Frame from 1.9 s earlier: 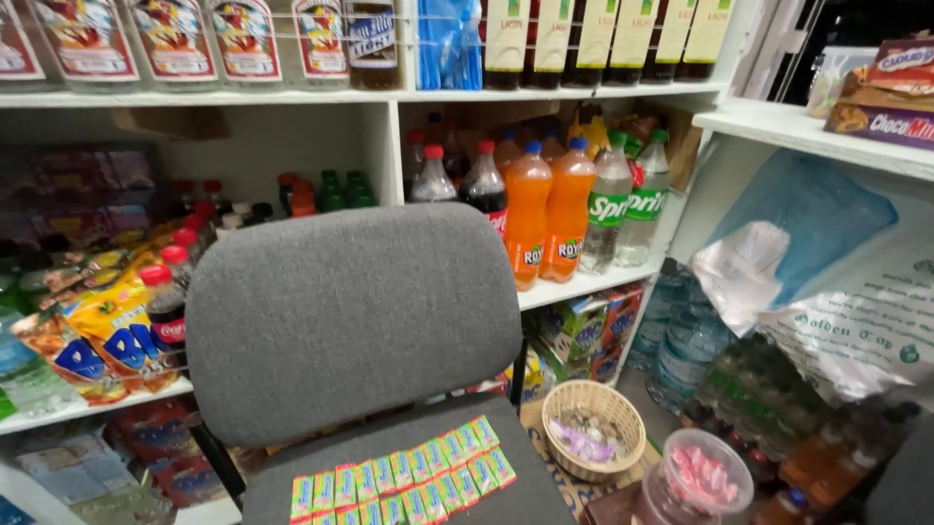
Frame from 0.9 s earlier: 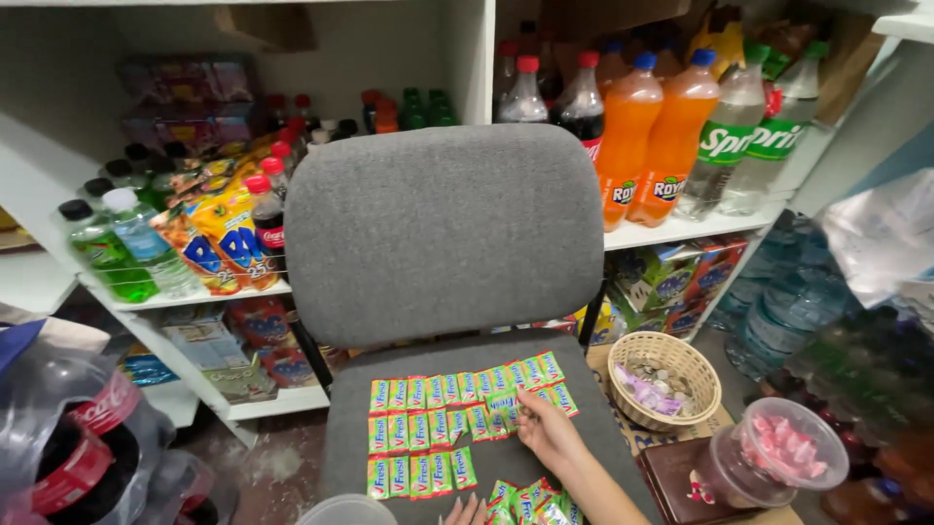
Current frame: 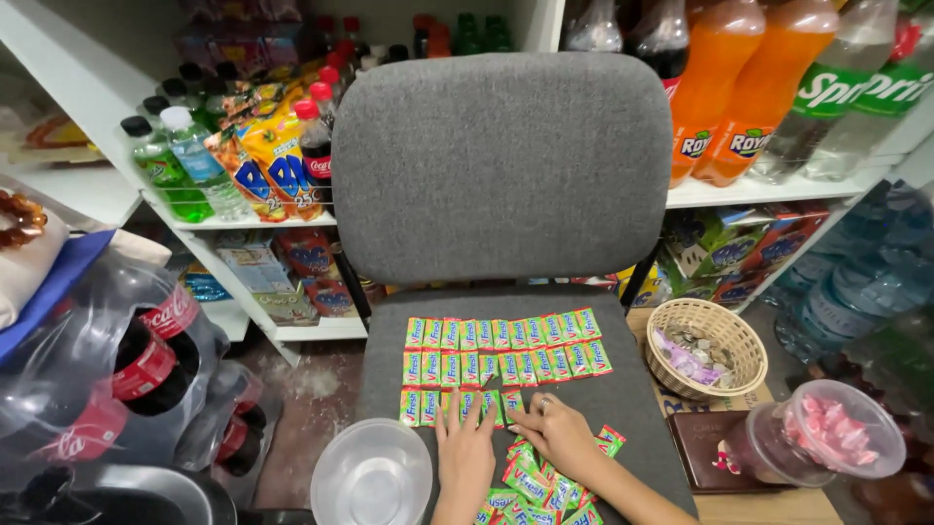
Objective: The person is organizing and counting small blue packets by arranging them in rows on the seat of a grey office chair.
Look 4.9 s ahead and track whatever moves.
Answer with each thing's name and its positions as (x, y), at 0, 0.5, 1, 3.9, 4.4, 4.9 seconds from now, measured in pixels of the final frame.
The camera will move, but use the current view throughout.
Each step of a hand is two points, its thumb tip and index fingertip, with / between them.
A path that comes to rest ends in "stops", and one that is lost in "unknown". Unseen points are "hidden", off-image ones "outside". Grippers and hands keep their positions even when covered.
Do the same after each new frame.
green V-Fresh packet: (512, 405) (523, 398) (526, 397) (481, 408) (471, 409) (468, 406)
left hand: (487, 433)/(495, 405) (491, 432)/(489, 407) (510, 441)/(505, 415) unknown
right hand: (515, 424)/(506, 409) (527, 382)/(527, 397) (533, 378)/(528, 386) (485, 391)/(478, 397) (466, 389)/(470, 383) (494, 412)/(496, 421)

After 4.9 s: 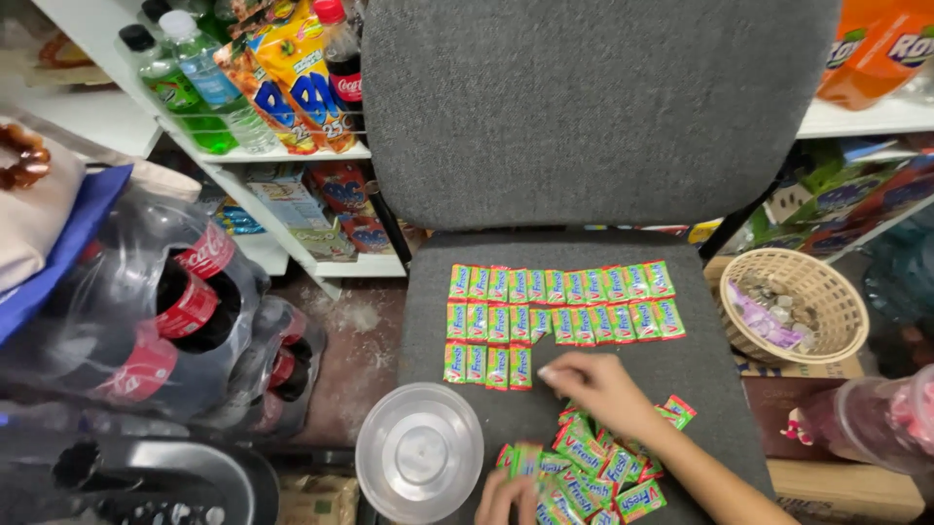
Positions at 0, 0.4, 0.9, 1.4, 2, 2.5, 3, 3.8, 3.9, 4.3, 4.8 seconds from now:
green V-Fresh packet: (522, 461) (557, 389) (548, 379) (540, 371) (548, 370) (538, 368) stops
green V-Fresh packet: hidden hidden hidden hidden hidden (546, 441) (539, 430) (544, 438) (546, 435) (561, 399) (558, 365)
left hand: (526, 487)/(534, 485) (543, 422)/(552, 419) (533, 437)/(543, 426) (534, 441)/(542, 438) (538, 440)/(545, 435) (538, 438)/(544, 435) (535, 434)/(526, 405) (522, 426)/(519, 402) (523, 421)/(514, 398) (525, 386)/(529, 360) (585, 439)/(582, 415)
right hand: (546, 375)/(546, 383) (556, 380)/(573, 402) (560, 370)/(556, 365) (552, 388)/(554, 384) (559, 375)/(566, 370) (534, 353)/(532, 343) (557, 369)/(552, 373) (559, 457)/(571, 463) (559, 454)/(571, 461) (573, 409)/(574, 417) (562, 367)/(574, 385)

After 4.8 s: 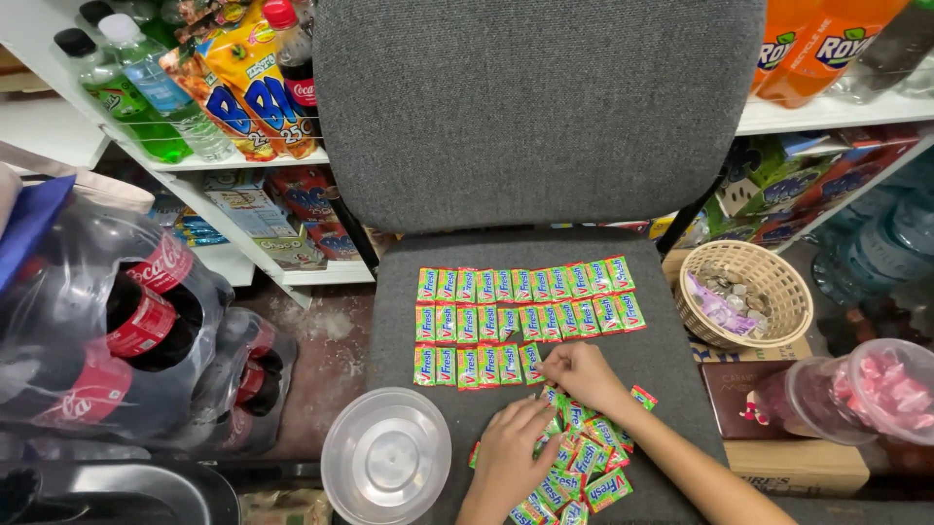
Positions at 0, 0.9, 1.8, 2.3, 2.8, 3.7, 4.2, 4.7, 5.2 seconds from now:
green V-Fresh packet: (555, 401) (551, 413) (560, 399) (570, 392) (567, 406) (553, 360) stops
green V-Fresh packet: hidden hidden hidden hidden hidden (578, 419) (578, 415) (594, 373) (569, 374)
left hand: (560, 434)/(556, 411) (562, 435)/(540, 404) (539, 405)/(549, 412) (552, 403)/(560, 379) (548, 396)/(554, 371) (536, 384)/(524, 352) (535, 384)/(524, 351) (551, 375)/(562, 379) (562, 373)/(571, 387)
right hand: (536, 365)/(547, 382) (555, 420)/(568, 399) (579, 390)/(578, 393) (590, 401)/(588, 380) (580, 406)/(567, 384) (554, 369)/(565, 361) (561, 428)/(577, 408) (596, 395)/(609, 391) (593, 421)/(604, 397)

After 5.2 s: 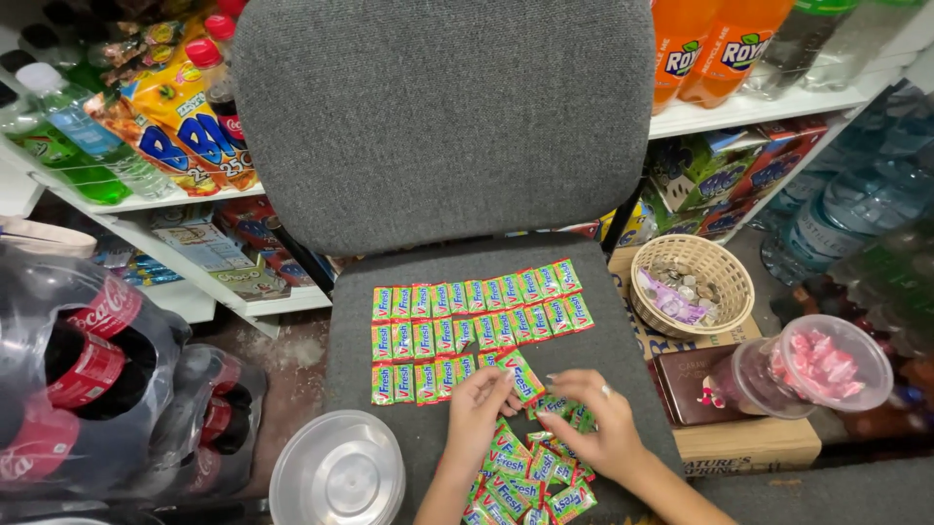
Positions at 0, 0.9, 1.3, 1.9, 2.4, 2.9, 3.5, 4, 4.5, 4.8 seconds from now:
green V-Fresh packet: hidden (551, 407) (551, 407) (554, 414) (565, 392) (584, 362) (556, 387) (549, 355) stops
left hand: (512, 374)/(523, 386) (496, 421)/(489, 408) (524, 444)/(493, 420) (491, 428)/(488, 410) (535, 397)/(550, 388) (576, 456)/(558, 405) (550, 393)/(547, 397) (552, 327)/(542, 347) (562, 355)/(542, 339) (553, 379)/(538, 345)
right hand: (543, 417)/(552, 394) (524, 346)/(523, 348) (531, 346)/(533, 346) (551, 425)/(561, 408) (554, 396)/(562, 408) (588, 356)/(584, 369) (576, 382)/(558, 367) (574, 367)/(579, 384) (575, 431)/(594, 401) (585, 412)/(590, 397)

